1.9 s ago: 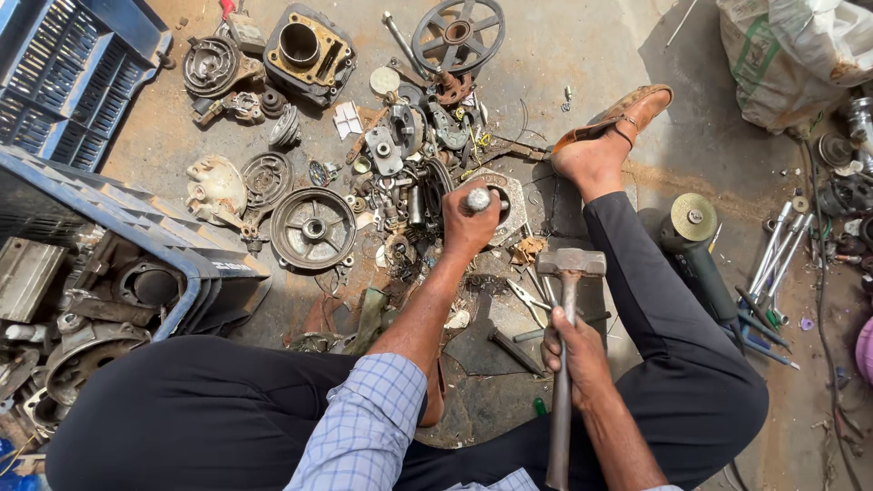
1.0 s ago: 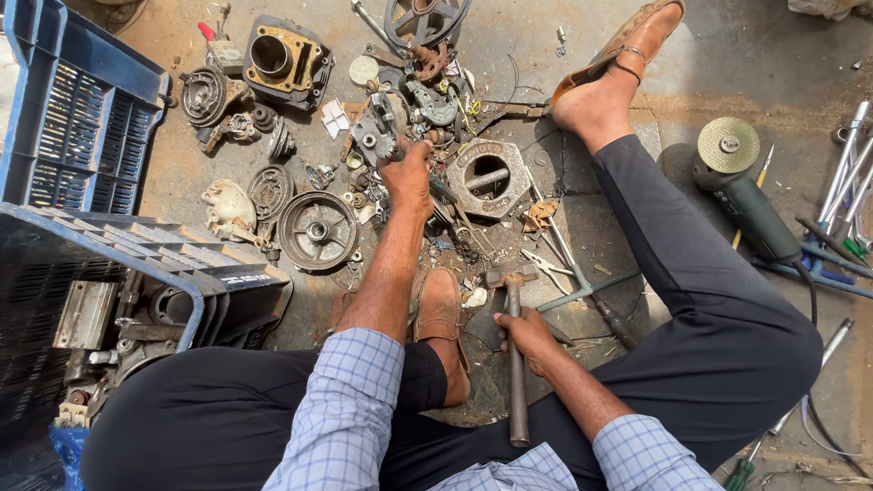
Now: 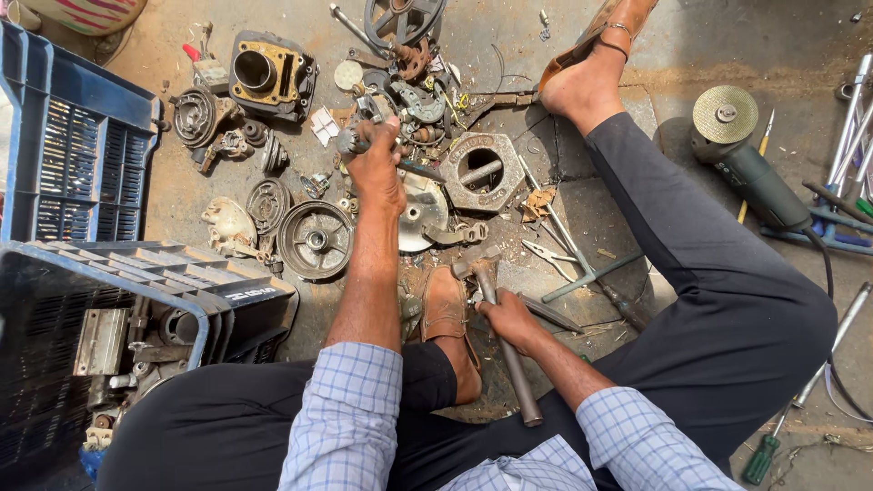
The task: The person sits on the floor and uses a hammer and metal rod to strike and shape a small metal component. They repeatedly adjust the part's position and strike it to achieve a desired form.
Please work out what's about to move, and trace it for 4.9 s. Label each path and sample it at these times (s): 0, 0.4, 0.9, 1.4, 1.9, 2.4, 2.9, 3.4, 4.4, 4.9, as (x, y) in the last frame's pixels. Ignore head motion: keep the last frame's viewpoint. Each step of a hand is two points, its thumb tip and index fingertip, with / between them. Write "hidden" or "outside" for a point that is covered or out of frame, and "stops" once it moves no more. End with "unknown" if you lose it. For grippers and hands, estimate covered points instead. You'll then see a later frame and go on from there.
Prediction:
steel rod chisel: (393, 157) (363, 200) (383, 220) (396, 179) (412, 188) (391, 198) (391, 204) (428, 222) (444, 151) (429, 161)
round metal brake plate with lever: (420, 214) (420, 214) (423, 217) (431, 196) (433, 195) (423, 193) (432, 176) (451, 161) (473, 154) (473, 154)
left hand: (392, 124)/(375, 147) (382, 194)/(358, 193) (405, 207)/(386, 219) (415, 166)/(402, 185) (427, 179)/(408, 177) (406, 184)/(389, 198) (404, 175)/(400, 175) (425, 178)/(422, 176) (436, 102)/(455, 119) (436, 120)/(444, 135)
right hand: (481, 304)/(492, 308) (484, 305)/(497, 306) (481, 306)/(498, 306) (482, 305)/(500, 305) (482, 305)/(501, 306) (481, 299)/(501, 297) (504, 238)/(524, 227) (526, 179)/(535, 167) (477, 304)/(508, 304) (476, 324)/(499, 319)

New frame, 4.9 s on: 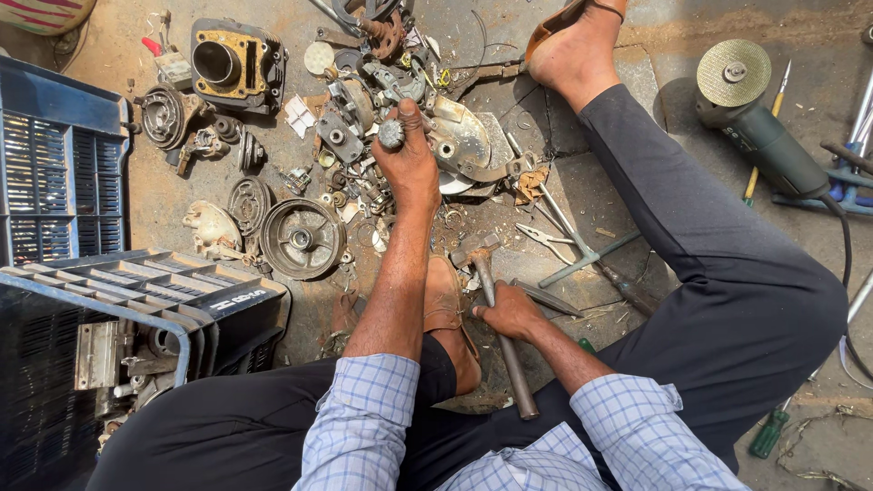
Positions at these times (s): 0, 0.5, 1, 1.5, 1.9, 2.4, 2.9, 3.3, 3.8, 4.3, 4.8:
steel rod chisel: (408, 150) (414, 146) (383, 211) (394, 218) (396, 222) (399, 223) (405, 218) (419, 184) (438, 153) (449, 162) (440, 166)
round metal brake plate with lever: (453, 140) (453, 140) (453, 144) (445, 149) (445, 148) (448, 147) (451, 146) (448, 149) (453, 146) (469, 158) (463, 153)
left hand: (409, 105)/(423, 119) (422, 101)/(438, 123) (446, 180)/(424, 125) (469, 197)/(447, 131) (464, 196)/(446, 132) (466, 196)/(446, 131) (466, 187)/(435, 125) (443, 171)/(413, 174) (474, 140)/(438, 138) (485, 147)/(458, 147) (471, 153)/(438, 143)
right hand: (474, 310)/(498, 303) (474, 310)/(497, 305) (480, 193)/(494, 158) (472, 187)/(478, 165) (471, 189)/(477, 165) (472, 189)/(476, 165) (488, 221)/(503, 194) (512, 197)/(513, 161) (502, 203)/(505, 188) (504, 201)/(517, 179) (498, 190)/(509, 188)

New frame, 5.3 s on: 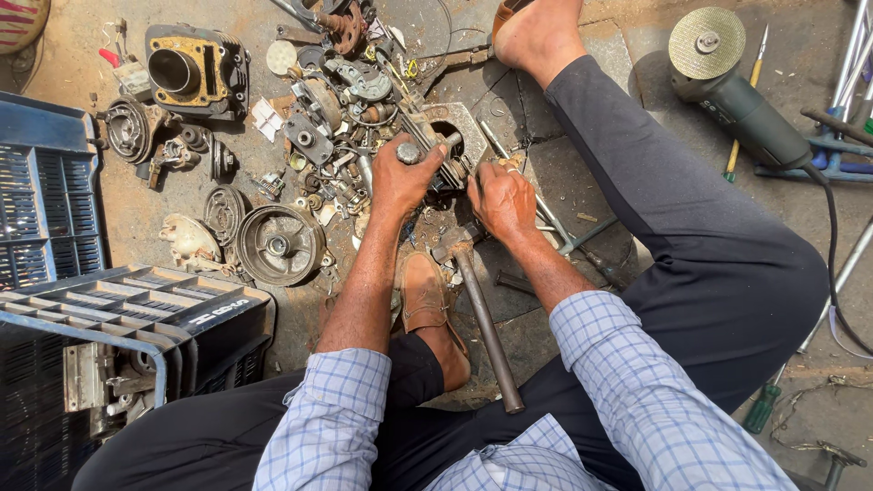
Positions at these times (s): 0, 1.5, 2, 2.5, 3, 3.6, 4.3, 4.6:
steel rod chisel: (408, 162) (402, 169) (401, 170) (405, 169) (404, 170) (369, 180) (359, 187) (368, 186)
round metal brake plate with lever: (434, 150) (430, 149) (430, 150) (431, 148) (432, 149) (402, 174) (395, 183) (401, 184)
left hand: (442, 150)/(407, 139) (437, 156)/(403, 146) (437, 156)/(403, 147) (440, 156)/(411, 149) (437, 156)/(409, 151) (392, 165)/(364, 165) (378, 170)/(352, 174) (387, 170)/(362, 173)
right hand: (471, 178)/(485, 179) (460, 165)/(455, 155) (463, 168)/(456, 157) (466, 161)/(454, 155) (470, 173)/(475, 156) (441, 191)/(441, 169) (437, 198)/(444, 194) (443, 200)/(450, 197)

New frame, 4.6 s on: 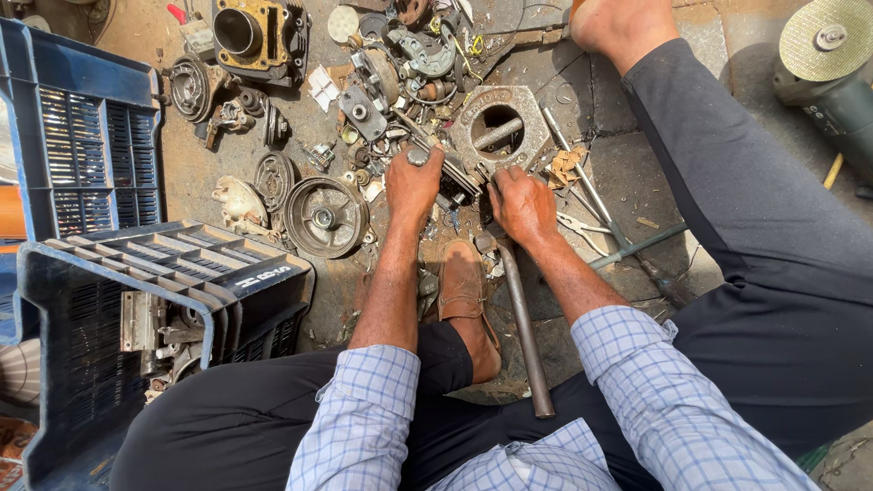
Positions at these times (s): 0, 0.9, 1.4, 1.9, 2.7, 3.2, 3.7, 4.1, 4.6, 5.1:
steel rod chisel: (416, 165) (408, 162) (409, 146) (451, 144) (431, 161) (437, 154) (442, 157) (448, 161) (444, 161) (446, 152)
round metal brake plate with lever: (450, 166) (446, 166) (453, 163) (467, 172) (458, 174) (460, 173) (459, 176) (461, 178) (461, 176) (461, 166)
left hand: (438, 151)/(411, 152) (433, 145)/(416, 158) (422, 78)/(423, 99) (475, 97)/(446, 97) (412, 111)/(421, 144) (421, 108)/(427, 140) (437, 115)/(437, 150) (446, 122)/(448, 141) (434, 119)/(448, 143) (451, 107)/(463, 123)
right hand: (492, 187)/(500, 184) (491, 183)/(502, 179) (498, 191)/(504, 181) (497, 193)/(505, 184) (497, 192)/(505, 181) (497, 194)/(506, 182) (496, 194)/(504, 183) (496, 194)/(504, 183) (500, 197)/(512, 181) (497, 274)/(508, 279)

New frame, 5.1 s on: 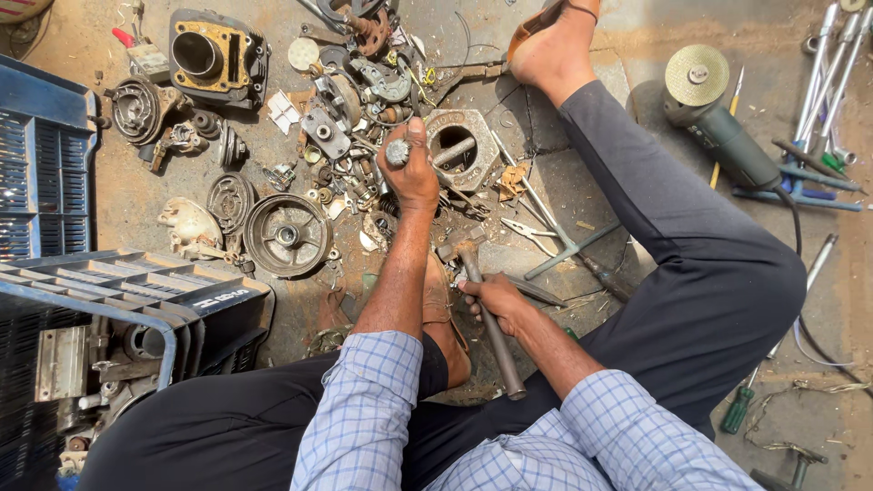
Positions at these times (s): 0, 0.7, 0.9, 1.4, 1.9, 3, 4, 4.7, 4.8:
metal-handled sledge hammer: (484, 303) (527, 194) (486, 181) (587, 107) (759, 151) (568, 229) (530, 307) stops
steel rod chisel: (409, 166) (449, 156) (453, 157) (463, 156) (464, 151) (465, 150) (405, 126) (436, 149) (435, 148)
left hand: (414, 125)/(424, 141) (468, 125)/(445, 124) (466, 128)/(463, 133) (474, 128)/(471, 144) (476, 126)/(470, 140) (488, 126)/(480, 123) (412, 71)/(397, 80) (450, 131)/(442, 117) (450, 132)/(431, 119)
right hand: (459, 284)/(469, 288) (562, 234)/(554, 183) (510, 215)/(515, 188) (564, 206)/(558, 164) (775, 129)/(701, 123) (587, 224)/(574, 257) (497, 275)/(505, 282) (489, 279)/(494, 284) (489, 279)/(494, 282)

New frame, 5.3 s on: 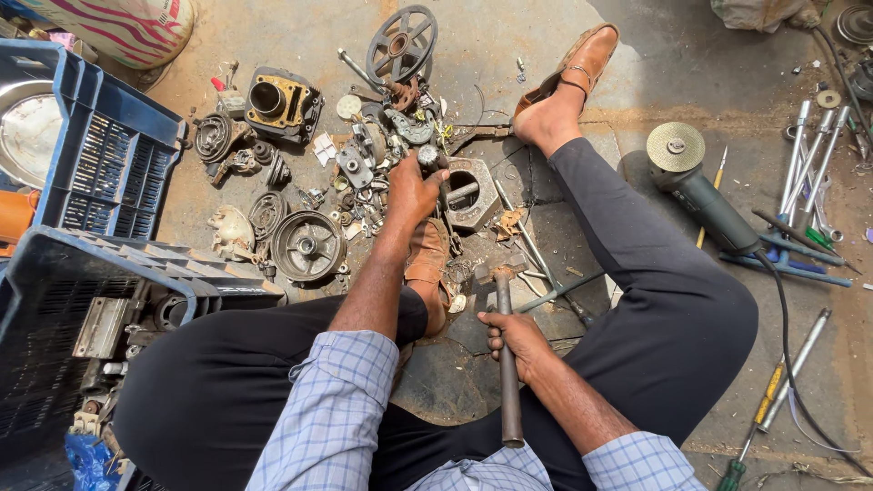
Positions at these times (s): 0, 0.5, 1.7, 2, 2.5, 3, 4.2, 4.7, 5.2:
metal-handled sledge hammer: (506, 338) (539, 213) (496, 84) (505, 203) (507, 289) (496, 264) (495, 275) stops
steel rod chisel: (436, 181) (447, 173) (447, 178) (441, 177) (435, 161) (429, 159) (446, 186) (459, 192) (477, 214)
left hand: (447, 172)/(437, 161) (464, 176)/(458, 164) (460, 181)/(452, 161) (447, 181)/(447, 157) (447, 137)/(432, 138) (432, 124)/(421, 133) (460, 180)/(450, 162) (455, 189)/(464, 165) (471, 206)/(483, 189)
right hand: (482, 314)/(494, 319) (526, 223)/(530, 240) (509, 137)/(515, 169) (492, 191)/(501, 222) (496, 273)/(503, 301) (485, 260)/(499, 272) (489, 258)/(487, 280) stops

